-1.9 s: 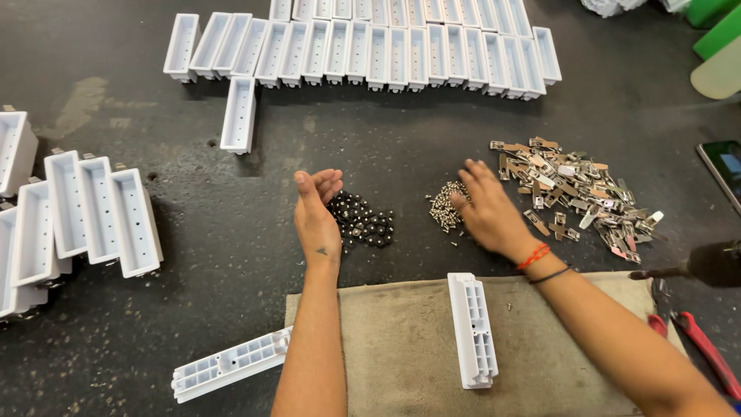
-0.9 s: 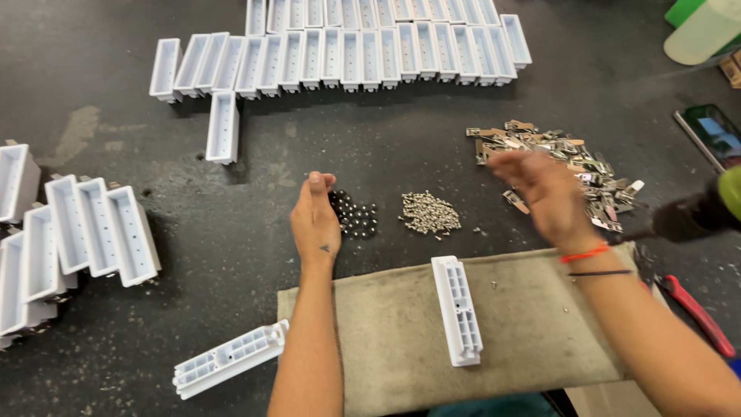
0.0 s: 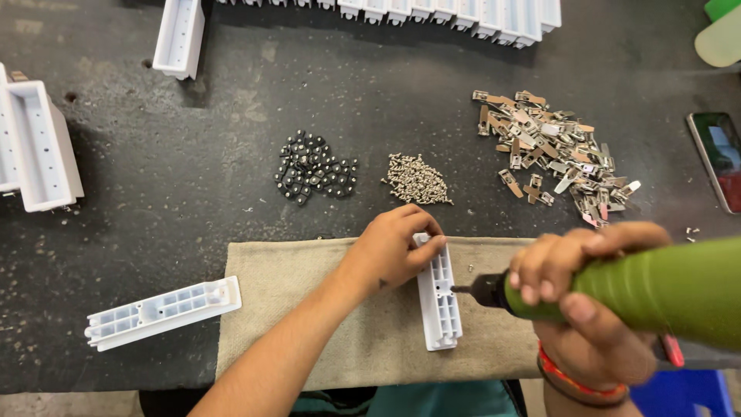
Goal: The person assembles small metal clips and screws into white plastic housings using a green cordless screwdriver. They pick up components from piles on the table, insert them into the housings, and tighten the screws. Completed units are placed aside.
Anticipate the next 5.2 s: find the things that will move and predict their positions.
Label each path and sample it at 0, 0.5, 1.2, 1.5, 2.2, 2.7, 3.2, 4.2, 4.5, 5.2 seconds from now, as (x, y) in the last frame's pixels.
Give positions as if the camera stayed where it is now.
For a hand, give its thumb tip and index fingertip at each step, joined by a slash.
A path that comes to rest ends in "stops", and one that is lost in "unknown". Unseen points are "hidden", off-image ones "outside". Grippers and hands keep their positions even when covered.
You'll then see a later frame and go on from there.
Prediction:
green electric screwdriver: (648, 290) (611, 288) (625, 292) (638, 281) (630, 258) outside (718, 234) outside outside outside
small black plastic piece: hidden hidden hidden hidden hidden hidden hidden hidden (304, 139) (443, 268)
left hand: (443, 242)/(438, 235) (389, 187)/(387, 182) (367, 180)/(371, 164) (365, 170)/(368, 160) (324, 161)/(327, 154) (317, 195)/(311, 180) (327, 197)/(323, 186) (325, 145)/(322, 130) (315, 136)/(310, 122) (437, 279)/(438, 265)
right hand: (584, 301)/(597, 252) (567, 298)/(583, 259) (569, 301)/(588, 263) (569, 286)/(584, 262) (523, 268)/(542, 252) (517, 275)/(547, 239) (506, 253)/(537, 223) (661, 340)/(686, 295) outside (678, 195)/(693, 177)

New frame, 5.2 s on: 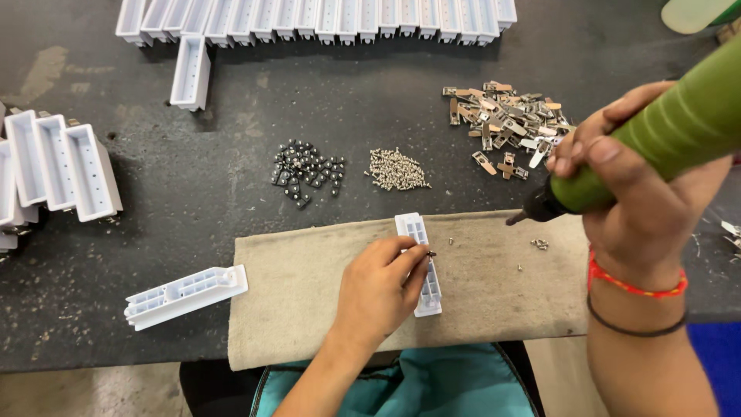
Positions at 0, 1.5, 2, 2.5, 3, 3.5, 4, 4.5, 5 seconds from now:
white plastic housing: (421, 264) (421, 264) (421, 264) (422, 262) (421, 263) (421, 263) (417, 263) (398, 263) (420, 272)
green electric screwdriver: (671, 127) (604, 192) (605, 176) (592, 189) (585, 196) (583, 174) outside stops
small black plastic piece: (430, 254) (435, 264) (429, 262) (422, 263) (421, 264) (419, 265) (423, 263) (402, 256) hidden
left hand: (426, 265)/(424, 251) (426, 280)/(427, 270) (436, 283)/(425, 255) (459, 312)/(410, 229) (458, 313)/(422, 239) (457, 309)/(421, 234) (429, 299)/(415, 241) (402, 275)/(386, 258) (442, 283)/(427, 217)
right hand: (602, 152)/(615, 135) (490, 220)/(506, 198) (488, 216)/(504, 194) (490, 221)/(504, 200) (486, 229)/(500, 207) (487, 217)/(497, 192) (519, 257)/(512, 235) (476, 252)/(471, 249) (498, 243)/(492, 240)

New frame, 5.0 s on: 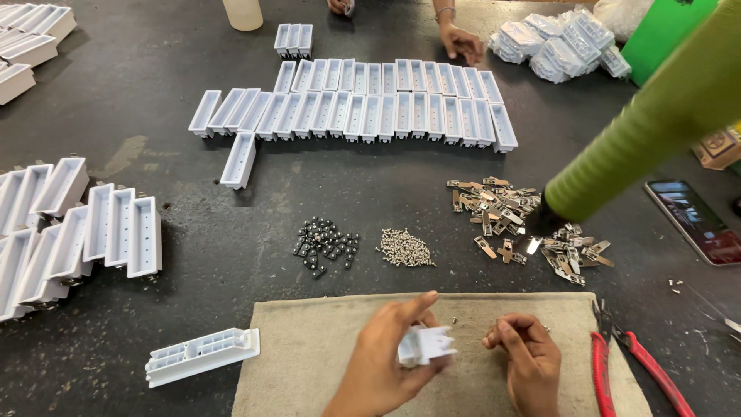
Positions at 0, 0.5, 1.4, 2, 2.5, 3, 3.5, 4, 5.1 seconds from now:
white plastic housing: (424, 345) (456, 365) (439, 327) (435, 315) (435, 319) (432, 324) (426, 323) (422, 323) (419, 328)
green electric screwdriver: (660, 116) (660, 116) (625, 279) (594, 220) (651, 243) (709, 216) stops
left hand: (448, 362)/(433, 293) (484, 364)/(440, 308) (459, 342)/(450, 300) (457, 330)/(444, 290) (469, 329)/(446, 300) (466, 334)/(441, 303) (461, 334)/(436, 303) (458, 333)/(432, 301) (453, 339)/(427, 304)
right hand: (507, 327)/(501, 323) (644, 259)/(634, 227) (618, 284)/(611, 248) (528, 234)/(550, 205) (567, 291)/(572, 234) (468, 349)/(466, 339) (456, 347)/(454, 336) (457, 348)/(463, 310) (452, 348)/(459, 309)

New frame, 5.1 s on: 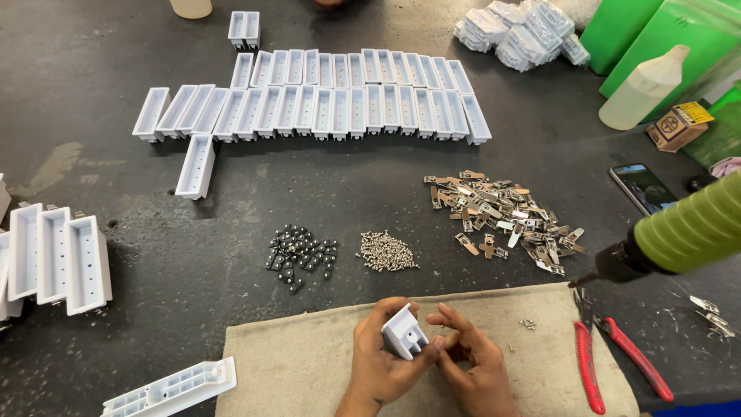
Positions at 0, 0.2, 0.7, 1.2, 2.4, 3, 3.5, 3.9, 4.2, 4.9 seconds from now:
white plastic housing: (404, 332) (405, 333) (395, 335) (386, 335) (407, 328) (413, 325) (410, 324) (416, 328) (413, 332) (423, 330)
metal clip: (467, 243) (467, 243) (467, 243) (467, 243) (467, 243) (467, 314) (454, 355) (451, 357) (448, 348) (424, 343)
left hand: (439, 340)/(410, 307) (441, 341)/(414, 307) (431, 345)/(406, 313) (423, 347)/(398, 312) (445, 342)/(415, 306) (451, 337)/(422, 303) (449, 336)/(415, 299) (450, 341)/(414, 296) (447, 339)/(407, 294) (435, 347)/(418, 298)
right hand: (437, 346)/(442, 306) (435, 346)/(441, 305) (427, 351)/(432, 305) (418, 352)/(421, 307) (496, 263)/(500, 247) (488, 309)/(476, 307) (454, 367)/(452, 338) (464, 371)/(456, 350) (454, 357)/(457, 341) (435, 357)/(439, 333)

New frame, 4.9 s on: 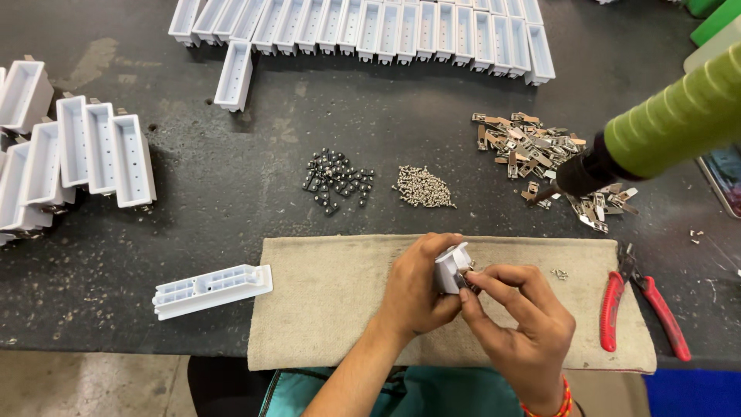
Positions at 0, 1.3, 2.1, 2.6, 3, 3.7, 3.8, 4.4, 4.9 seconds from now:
white plastic housing: (454, 268) (454, 271) (423, 288) (421, 288) (420, 288) (408, 276) (408, 275) (398, 286) (402, 294)
metal clip: (465, 276) (462, 279) (432, 295) (429, 295) (429, 294) (416, 283) (415, 282) (406, 293) (411, 305)
left hand: (462, 285)/(454, 236) (461, 287)/(460, 238) (455, 297)/(435, 255) (450, 296)/(433, 254) (450, 295)/(435, 253) (437, 282)/(421, 243) (435, 282)/(419, 243) (421, 296)/(404, 255) (427, 306)/(416, 264)
right hand: (464, 293)/(474, 271) (465, 291)/(473, 275) (461, 316)/(465, 289) (445, 283)/(441, 270) (498, 292)/(498, 278) (475, 264)/(471, 250) (456, 235)/(450, 224) (417, 211)/(417, 209) (412, 207)/(412, 204)

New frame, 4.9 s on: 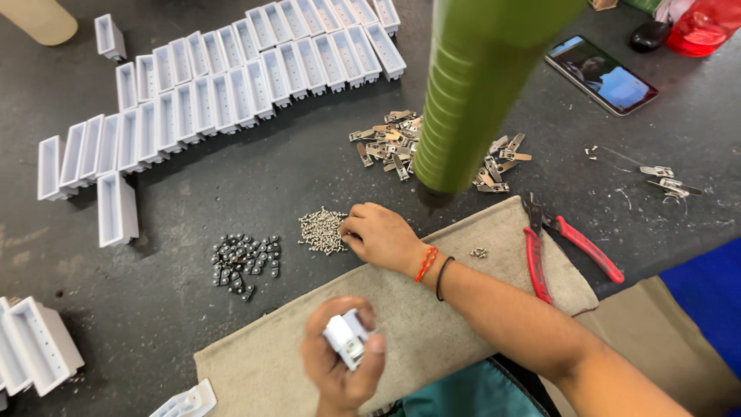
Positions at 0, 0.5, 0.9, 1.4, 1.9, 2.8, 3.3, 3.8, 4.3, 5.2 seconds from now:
white plastic housing: (347, 338) (370, 346) (372, 322) (389, 325) (401, 327) (397, 329) (387, 328) (390, 330) (388, 325) (387, 317)
metal clip: (354, 349) (376, 353) (378, 329) (396, 333) (409, 331) (408, 341) (402, 340) (396, 340) (394, 334) (393, 327)
small screw: hidden hidden (350, 232) (355, 216) (427, 258) (393, 336) (385, 333) (392, 337) (390, 334) (387, 324)
left hand: (377, 337)/(349, 304) (400, 339)/(365, 309) (400, 315)/(366, 290) (421, 316)/(387, 290) (438, 317)/(401, 289) (435, 325)/(397, 292) (417, 318)/(389, 290) (427, 325)/(392, 295) (423, 320)/(390, 287) (419, 317)/(385, 281)
right hand: (345, 238)/(345, 235) (347, 239)/(348, 234) (351, 236)/(356, 233) (356, 218)/(358, 211) (437, 265)/(431, 250) (412, 349)/(400, 336) (411, 353)/(388, 337) (420, 361)/(402, 345) (417, 351)/(397, 338) (414, 343)/(392, 330)

